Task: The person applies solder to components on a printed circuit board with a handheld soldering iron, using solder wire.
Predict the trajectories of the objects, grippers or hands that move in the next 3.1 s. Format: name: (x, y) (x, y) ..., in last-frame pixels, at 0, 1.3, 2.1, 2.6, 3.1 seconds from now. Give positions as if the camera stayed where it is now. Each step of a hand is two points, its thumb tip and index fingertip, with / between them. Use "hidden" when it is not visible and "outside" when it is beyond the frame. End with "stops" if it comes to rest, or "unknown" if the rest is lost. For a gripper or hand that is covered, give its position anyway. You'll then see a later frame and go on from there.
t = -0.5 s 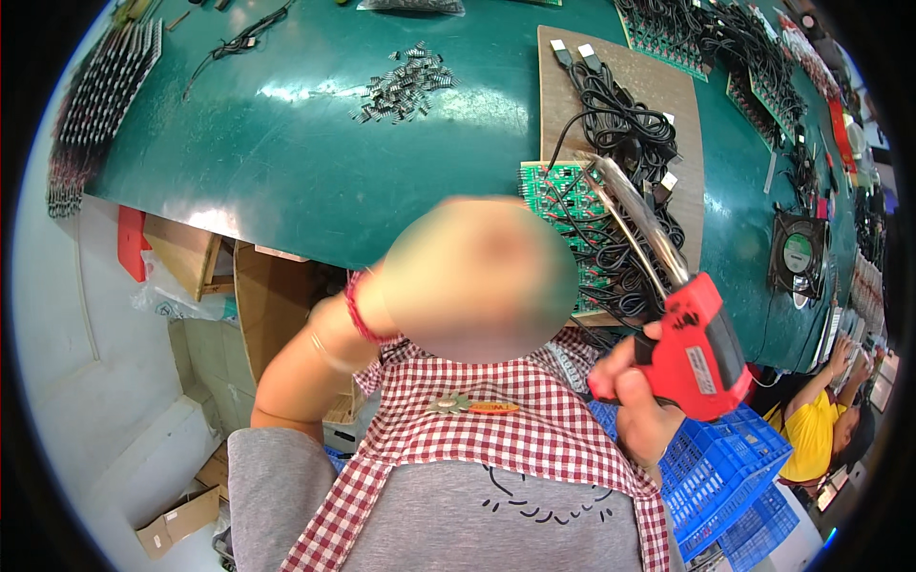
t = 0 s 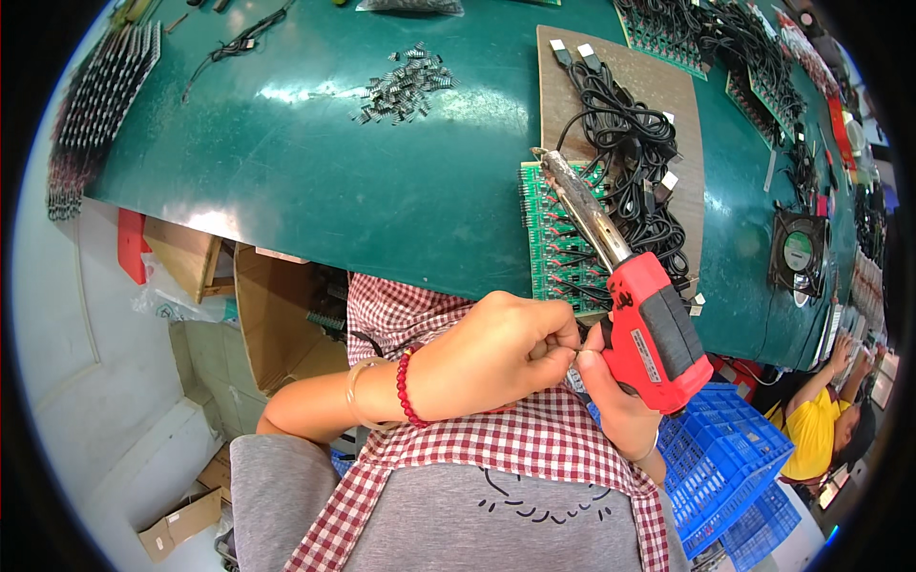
red and black soldering gun: (644, 293) (637, 341) (640, 345) stops
thin solder wire: (578, 350) (525, 233) (527, 235) (528, 240) hidden
left hand: (568, 351)/(563, 347) (519, 242)/(512, 247) stops
right hand: (582, 358)/(590, 341) (609, 386)/(608, 382) (607, 389)/(604, 393) (608, 395)/(609, 382) (613, 393)/(626, 359)

